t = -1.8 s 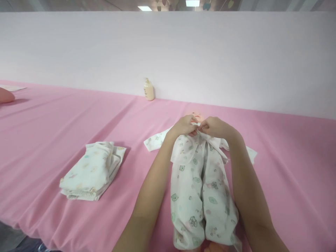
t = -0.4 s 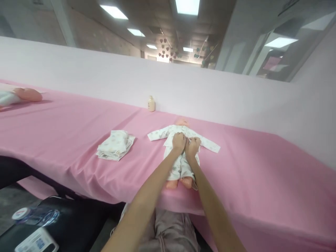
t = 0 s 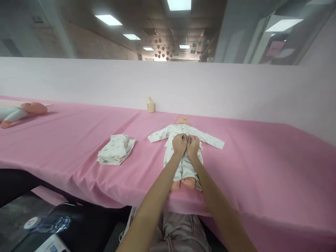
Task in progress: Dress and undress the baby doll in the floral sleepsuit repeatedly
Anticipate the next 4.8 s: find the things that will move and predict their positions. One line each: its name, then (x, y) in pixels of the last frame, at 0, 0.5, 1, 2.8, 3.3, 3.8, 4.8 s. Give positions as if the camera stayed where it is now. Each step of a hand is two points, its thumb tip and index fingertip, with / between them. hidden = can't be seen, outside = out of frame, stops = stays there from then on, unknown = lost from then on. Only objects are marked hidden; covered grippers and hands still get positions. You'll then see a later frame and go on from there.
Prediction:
right hand: (190, 137)/(186, 136) (188, 138)/(184, 136) (186, 139)/(182, 136) (190, 142)/(187, 139) (187, 146)/(186, 141) (192, 136)/(192, 138) (198, 149)/(196, 149)

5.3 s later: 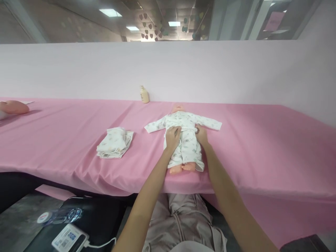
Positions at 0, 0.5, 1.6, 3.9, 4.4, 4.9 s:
floral sleepsuit pants: (186, 148) (183, 147) (182, 144) (181, 152) stops
left hand: (180, 128)/(182, 128) (166, 129)/(167, 128) (169, 126)/(167, 122) unknown

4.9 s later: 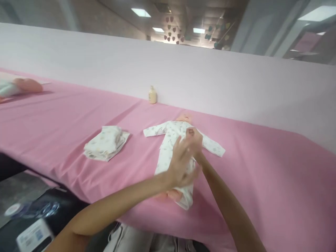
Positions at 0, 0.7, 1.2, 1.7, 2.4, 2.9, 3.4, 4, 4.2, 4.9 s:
floral sleepsuit top: (178, 131) (182, 140) (183, 141) (180, 135) stops
left hand: (194, 146)/(197, 135) (183, 122)/(183, 123) (183, 123)/(182, 123) (186, 134)/(189, 129) (180, 130)/(181, 131) (178, 130)/(181, 130) (178, 137)/(178, 140) (178, 139)/(179, 140) (178, 139)/(181, 140) (178, 138)/(180, 134)
right hand: (188, 131)/(185, 131) (186, 123)/(185, 123) (185, 123)/(188, 122) unknown

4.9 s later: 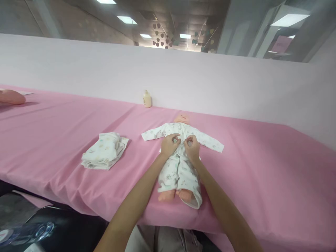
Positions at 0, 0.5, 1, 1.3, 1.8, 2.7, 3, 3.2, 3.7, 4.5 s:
floral sleepsuit top: (181, 134) (196, 140) (199, 142) stops
floral sleepsuit pants: (178, 174) (178, 174) (180, 168) (181, 176) (183, 181) (178, 203) (175, 245) outside outside outside
left hand: (180, 139)/(180, 135) (155, 132)/(152, 126) (178, 141)/(177, 136) (178, 155)/(175, 152) (178, 184)/(173, 169) (165, 200)/(165, 204) (164, 246)/(164, 249) outside outside (153, 221)/(140, 213)
right hand: (186, 141)/(187, 140) (221, 142)/(222, 139) (184, 143)/(187, 139) (186, 158)/(191, 153) (187, 178)/(192, 164) (191, 208)/(188, 200) (193, 248)/(188, 239) outside outside (228, 201)/(243, 208)

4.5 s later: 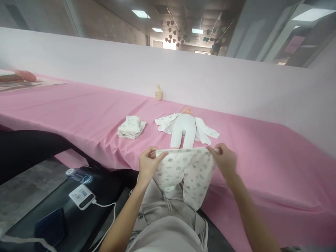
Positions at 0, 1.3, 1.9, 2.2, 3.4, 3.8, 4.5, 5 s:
baby doll with white cloth body: (185, 127) (185, 127) (185, 127) (185, 127) (188, 133) (184, 134) (183, 134) (188, 132)
floral sleepsuit top: (199, 127) (199, 127) (199, 127) (199, 127) (173, 123) (185, 122) (183, 123) (186, 126)
floral sleepsuit pants: (185, 172) (204, 190) (186, 199) (174, 188) (142, 116) stops
left hand: (167, 153)/(159, 152) (193, 205)/(201, 203) (179, 181)/(194, 196) (165, 173)/(180, 178) (161, 129)/(162, 129) (173, 117)/(173, 115) (168, 118)/(170, 115) (163, 120)/(164, 119)
right hand: (207, 148)/(215, 155) (224, 162)/(232, 171) (188, 233)/(182, 211) (185, 205)/(174, 189) (178, 116)/(177, 116) (175, 117)/(175, 118) (172, 118)/(171, 117) (183, 115)/(182, 109)

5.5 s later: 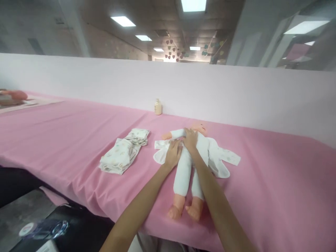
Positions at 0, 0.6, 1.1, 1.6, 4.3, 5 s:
baby doll with white cloth body: (193, 151) (193, 152) (191, 150) (180, 140) (151, 149) (151, 149)
left hand: (181, 147)/(181, 140) (192, 155)/(185, 141) (186, 153)/(180, 139) (175, 143)/(168, 131) outside outside
right hand: (186, 136)/(184, 128) (191, 138)/(191, 133) (208, 145)/(206, 141) (212, 147)/(211, 147) unknown

